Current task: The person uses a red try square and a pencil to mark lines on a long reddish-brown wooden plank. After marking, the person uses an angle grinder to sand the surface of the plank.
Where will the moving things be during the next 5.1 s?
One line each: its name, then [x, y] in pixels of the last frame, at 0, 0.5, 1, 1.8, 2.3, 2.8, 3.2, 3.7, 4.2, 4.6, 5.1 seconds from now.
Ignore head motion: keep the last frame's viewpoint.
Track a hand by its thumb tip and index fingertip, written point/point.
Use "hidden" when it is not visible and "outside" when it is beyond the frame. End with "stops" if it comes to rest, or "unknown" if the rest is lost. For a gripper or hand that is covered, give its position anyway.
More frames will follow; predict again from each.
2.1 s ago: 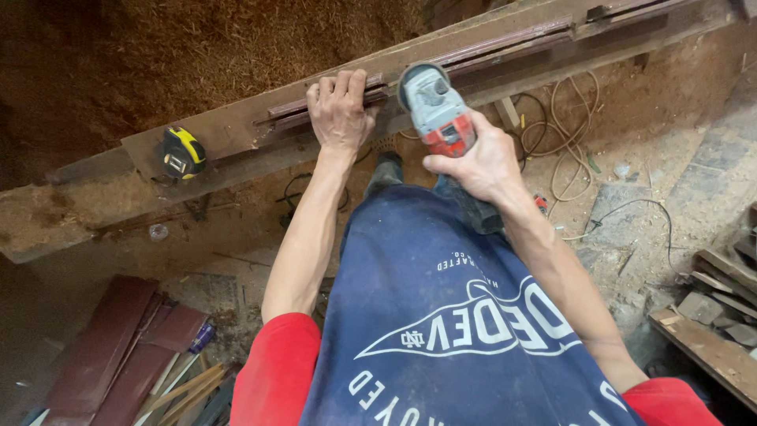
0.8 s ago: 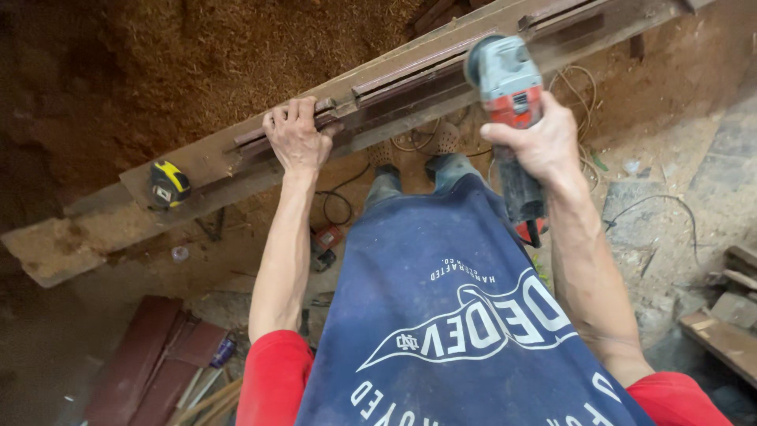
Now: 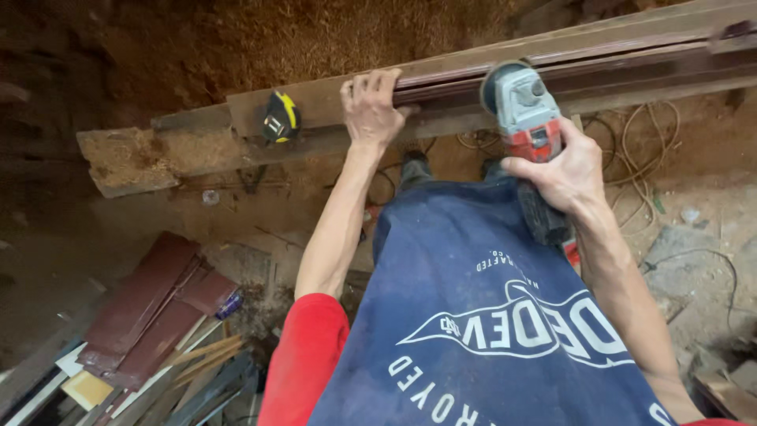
grey and red angle grinder: [535, 142] [453, 141] [514, 135] [481, 139] [475, 141] [457, 141] [559, 144] [645, 173] [707, 168] [694, 160] [666, 126]
long reddish-brown notched wooden plank: [615, 58] [633, 53] [634, 50] [623, 50] [629, 52] [635, 46] [637, 45] [618, 40] [550, 40] [496, 67] [482, 71]
left hand: [415, 110]/[397, 71] [414, 100]/[404, 71] [420, 107]/[400, 71] [418, 107]/[400, 71] [420, 105]/[404, 71] [415, 105]/[403, 70] [422, 102]/[406, 65] [561, 96]/[570, 30] [549, 75]/[564, 14] [505, 87]/[517, 48] [542, 73]/[544, 43]
right hand: [507, 164]/[531, 124] [430, 163]/[461, 115] [483, 147]/[514, 114] [452, 158]/[485, 116] [445, 160]/[478, 117] [433, 164]/[466, 117] [531, 156]/[561, 127] [617, 176]/[646, 151] [680, 170]/[706, 145] [667, 170]/[697, 139] [632, 137]/[676, 93]

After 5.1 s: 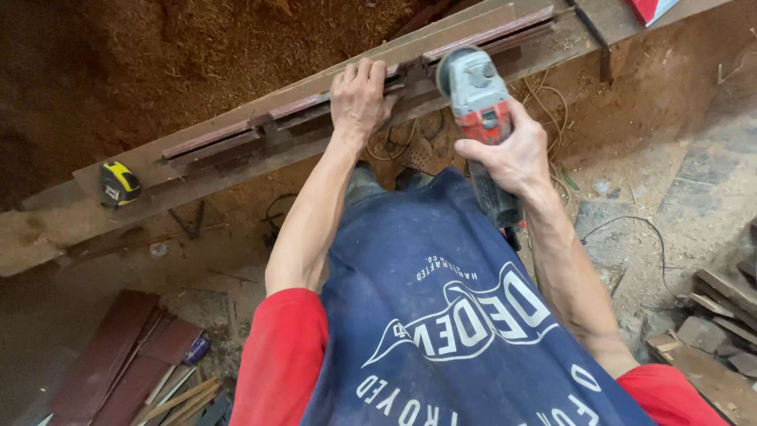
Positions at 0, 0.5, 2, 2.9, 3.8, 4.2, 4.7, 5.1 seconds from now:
grey and red angle grinder: [486, 130] [529, 113] [481, 117] [485, 117] [352, 144] [441, 124] [342, 143] [428, 123]
long reddish-brown notched wooden plank: [337, 104] [333, 104] [336, 104] [329, 102] [388, 68] [390, 71] [394, 69] [388, 72]
left hand: [394, 95]/[381, 70] [390, 100]/[382, 70] [391, 98]/[383, 69] [392, 97]/[380, 67] [307, 125]/[288, 96] stops
right hand: [460, 146]/[488, 99] [502, 117]/[532, 85] [454, 139]/[488, 80] [461, 134]/[487, 90] [335, 171]/[354, 112] [417, 125]/[442, 99] [318, 164]/[344, 114] [403, 132]/[429, 106]

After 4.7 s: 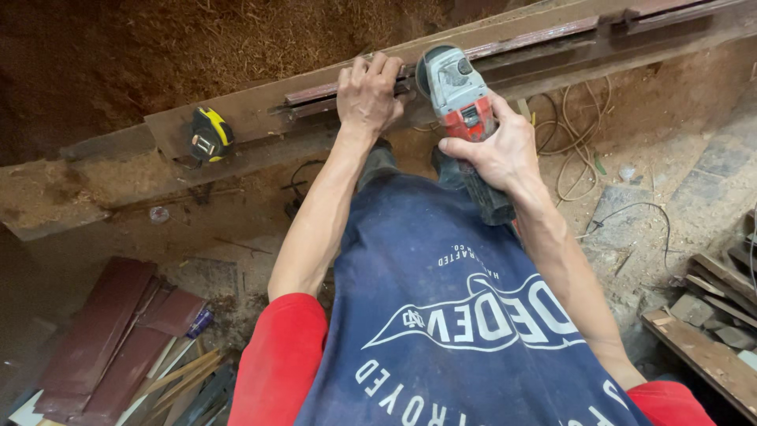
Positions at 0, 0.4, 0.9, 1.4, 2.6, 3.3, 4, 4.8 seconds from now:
grey and red angle grinder: [471, 125] [566, 114] [543, 114] [618, 139] [495, 131] [418, 146] [454, 137] [476, 136]
long reddish-brown notched wooden plank: [520, 50] [513, 52] [519, 47] [499, 54] [593, 11] [577, 16] stops
left hand: [403, 96]/[396, 63] [408, 98]/[397, 62] [415, 96]/[404, 65] [350, 117]/[328, 81] [384, 103]/[364, 72] [380, 96]/[367, 71] [388, 101]/[371, 68] [388, 100]/[371, 71]
right hand: [444, 146]/[473, 94] [540, 121]/[565, 96] [519, 129]/[554, 78] [598, 141]/[619, 116] [465, 144]/[491, 108] [395, 170]/[415, 117] [426, 160]/[452, 112] [445, 152]/[476, 108]

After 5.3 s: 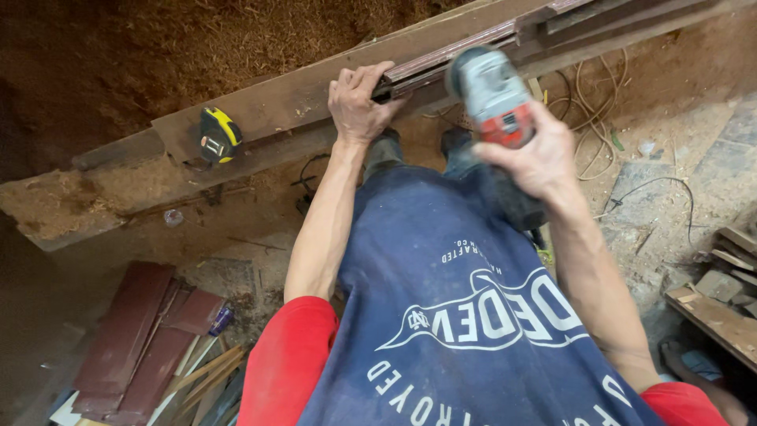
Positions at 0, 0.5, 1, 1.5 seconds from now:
grey and red angle grinder: [506, 130] [473, 134] [577, 133] [591, 132]
long reddish-brown notched wooden plank: [606, 6] [608, 9] outside outside
left hand: [407, 94]/[390, 64] [407, 96]/[398, 64] [413, 92]/[398, 60] [463, 75]/[446, 24]
right hand: [478, 151]/[507, 99] [457, 163]/[484, 100] [557, 142]/[572, 105] [629, 124]/[587, 104]

